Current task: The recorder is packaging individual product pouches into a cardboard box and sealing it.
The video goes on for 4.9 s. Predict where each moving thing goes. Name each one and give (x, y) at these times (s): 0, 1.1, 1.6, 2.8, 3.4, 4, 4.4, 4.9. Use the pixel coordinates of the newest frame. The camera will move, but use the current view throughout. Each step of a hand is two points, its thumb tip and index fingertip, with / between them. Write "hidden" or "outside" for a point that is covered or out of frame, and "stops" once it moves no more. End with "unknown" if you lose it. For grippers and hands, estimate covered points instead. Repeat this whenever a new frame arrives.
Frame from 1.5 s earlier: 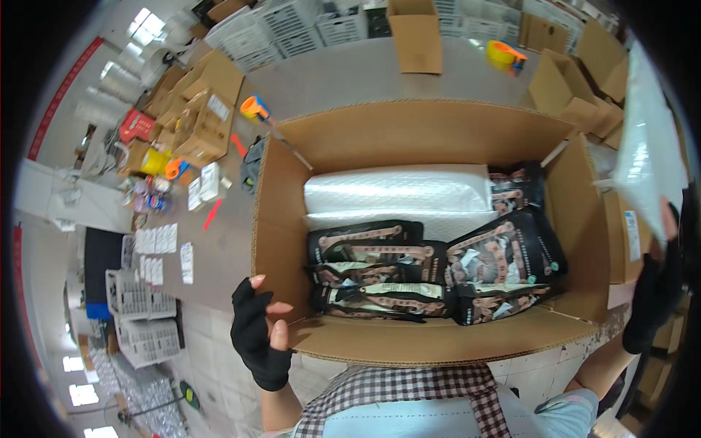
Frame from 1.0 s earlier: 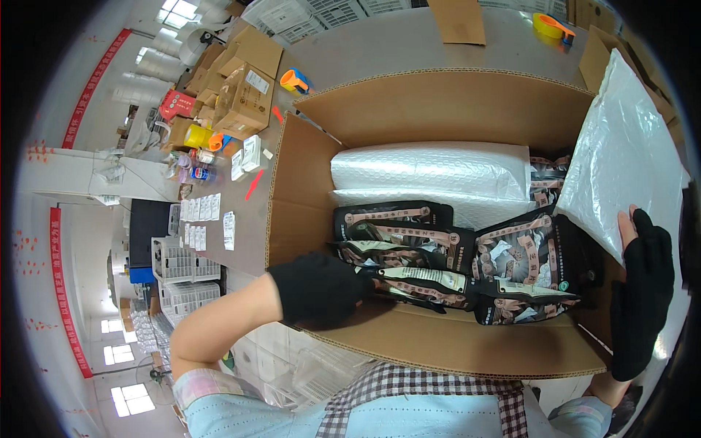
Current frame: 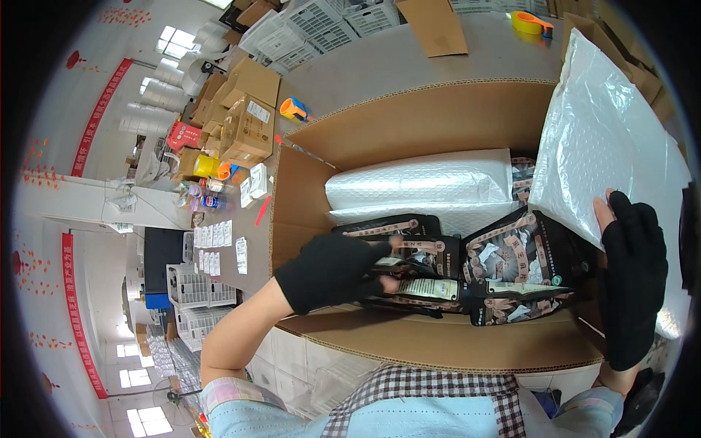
bunch of black product pouches: (515, 268) (540, 260) (540, 265) (536, 272) stops
bunch of black product pouches: (400, 265) (424, 266) stops
small stack of black pouches: (522, 178) (522, 178) (522, 178) (522, 178) (547, 209) (543, 208) (544, 209) (551, 208)
left hand: (394, 287)/(400, 236) (506, 322)/(513, 297) (508, 229)/(505, 212) (512, 246)/(537, 211) (529, 206)/(530, 185) (523, 196)/(527, 163) (518, 185)/(530, 159) (518, 195)/(534, 180)
right hand: (620, 248)/(607, 203) (619, 250)/(624, 198) (630, 244)/(637, 192) (634, 245)/(632, 190) (633, 247)/(632, 191) (631, 242)/(632, 189) (633, 242)/(632, 190) (616, 239)/(632, 195)

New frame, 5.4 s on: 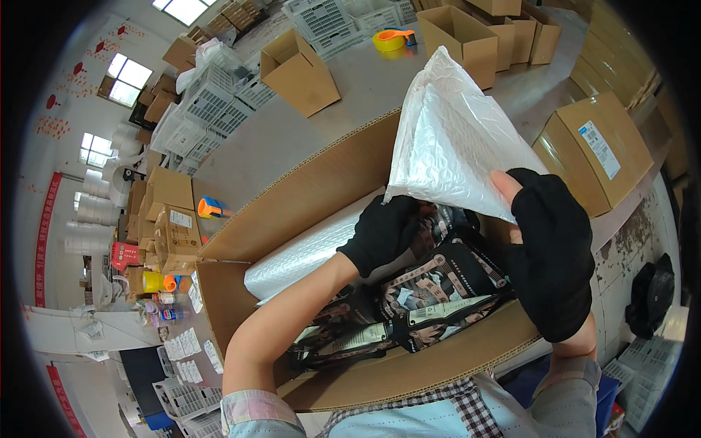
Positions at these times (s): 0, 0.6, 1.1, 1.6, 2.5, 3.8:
white bubble mailer: (455, 142) (464, 143) (463, 144) (465, 143) (463, 143) (468, 129)
small stack of black pouches: (441, 224) (435, 228) (436, 227) (446, 222) hidden (428, 205)
left hand: (417, 221)/(424, 206) (415, 207)/(412, 202) (414, 224)/(422, 211) (437, 233)/(430, 210) (434, 264)/(423, 217) (337, 335)/(331, 297)
right hand: (502, 233)/(506, 180) (498, 239)/(504, 180) (492, 236)/(500, 181) (494, 232)/(502, 182) (498, 227)/(502, 181) (539, 214)/(509, 170)

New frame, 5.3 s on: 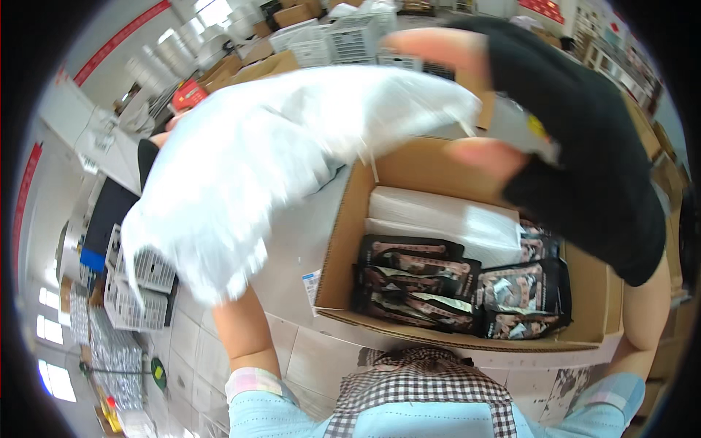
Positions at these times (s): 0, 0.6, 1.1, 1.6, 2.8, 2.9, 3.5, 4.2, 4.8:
white bubble mailer: (274, 153) (290, 207) (321, 184) stops
bunch of black product pouches: (524, 298) (511, 296) (509, 300) (511, 302) (507, 300) (507, 301) (512, 299) (512, 295) (508, 301)
left hand: (171, 144)/(160, 127) (295, 256)/(296, 247) (266, 216)/(265, 197) (261, 186)/(268, 164) (406, 306)/(419, 269) (407, 306)/(420, 269) (396, 306)/(402, 272) (388, 323)/(402, 303) (401, 321)/(426, 288)
right hand: (496, 121)/(430, 42) (530, 317)/(528, 295) (544, 320)/(539, 303) (546, 302)/(547, 289) (546, 313)/(541, 285) (546, 313)/(542, 286) (554, 314)/(553, 291) (546, 308)/(538, 284) (544, 321)/(542, 299)

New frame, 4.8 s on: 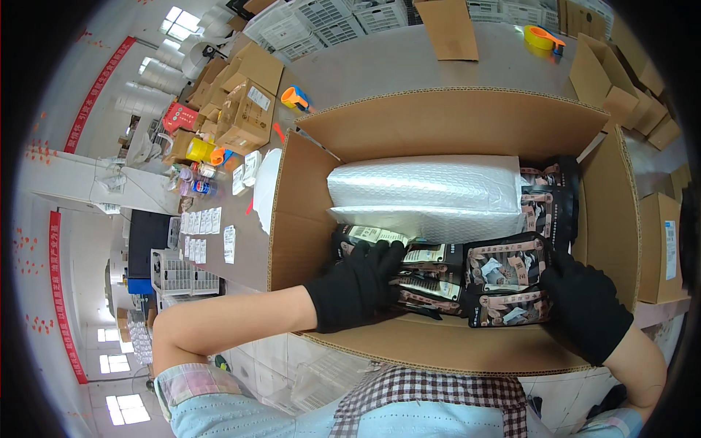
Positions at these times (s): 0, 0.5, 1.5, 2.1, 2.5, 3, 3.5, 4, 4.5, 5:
bunch of black product pouches: (509, 281) (517, 287) hidden (624, 209) (637, 213) stops
bunch of black product pouches: (403, 268) (405, 270) (415, 270) (419, 267) (418, 271) (398, 233) (410, 235) (401, 236) stops
left hand: (385, 308)/(409, 271) (400, 290)/(405, 252) (384, 263)/(389, 252) (369, 261)/(386, 247) (377, 260)/(389, 250) (373, 195)/(378, 189) (391, 188)/(396, 185) (389, 189)/(395, 186) (384, 192)/(386, 190) (386, 194)/(393, 190)
right hand: (554, 312)/(551, 283) (556, 294)/(555, 281) unknown

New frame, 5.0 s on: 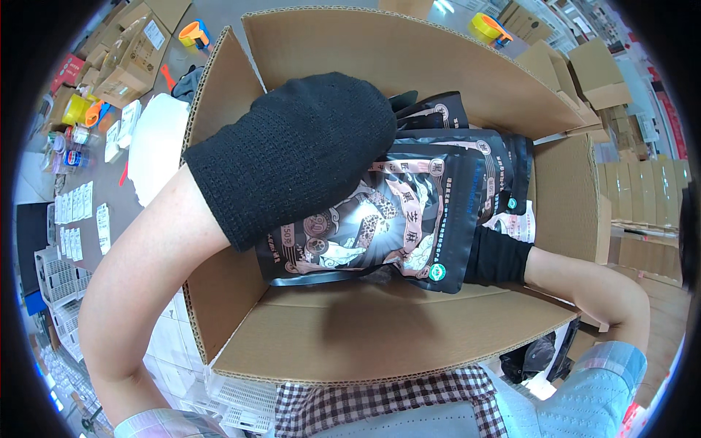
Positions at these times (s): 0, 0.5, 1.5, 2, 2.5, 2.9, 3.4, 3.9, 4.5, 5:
bunch of black product pouches: (378, 203) (381, 207) (381, 214) (379, 205) (382, 201) (375, 222) (362, 225) (381, 230) (345, 224) (349, 242)
left hand: (354, 143)/(360, 139) (363, 146)/(369, 139) (375, 151)/(378, 140) (361, 156)/(363, 153) (342, 162)/(349, 155) (332, 206)/(334, 199) (328, 213)/(330, 200) (333, 224)/(335, 199) (356, 282)/(363, 271) (357, 217)/(396, 185)
right hand: (440, 215)/(418, 220) (438, 227)/(415, 234) (395, 236)/(368, 243) (420, 283)/(398, 270) (532, 232)/(525, 224) (528, 218)/(519, 208) (529, 245)/(517, 220) (437, 268)/(451, 247) (421, 284)/(430, 258) (426, 291)/(434, 268)

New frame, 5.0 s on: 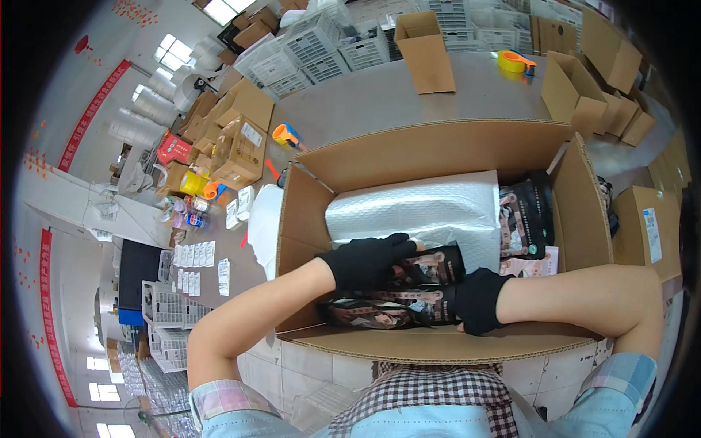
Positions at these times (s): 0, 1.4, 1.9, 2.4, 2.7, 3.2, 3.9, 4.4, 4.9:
bunch of black product pouches: (608, 205) (582, 211) (592, 178) (620, 102) (504, 279) (495, 303) (506, 298) (507, 304) (521, 293)
single black product pouch: hidden hidden hidden hidden hidden (496, 257) (535, 186) (511, 232) (506, 228)
left hand: (399, 270)/(425, 244) (424, 284)/(438, 272) (424, 284)/(441, 268) (434, 211)/(441, 194) (399, 151)/(422, 155) (480, 276)/(471, 225) (489, 298)/(498, 264) (481, 299)/(501, 280) (487, 321)/(479, 311)
right hand: (462, 329)/(474, 311) (592, 227)/(600, 233) (610, 197)/(616, 196) unknown

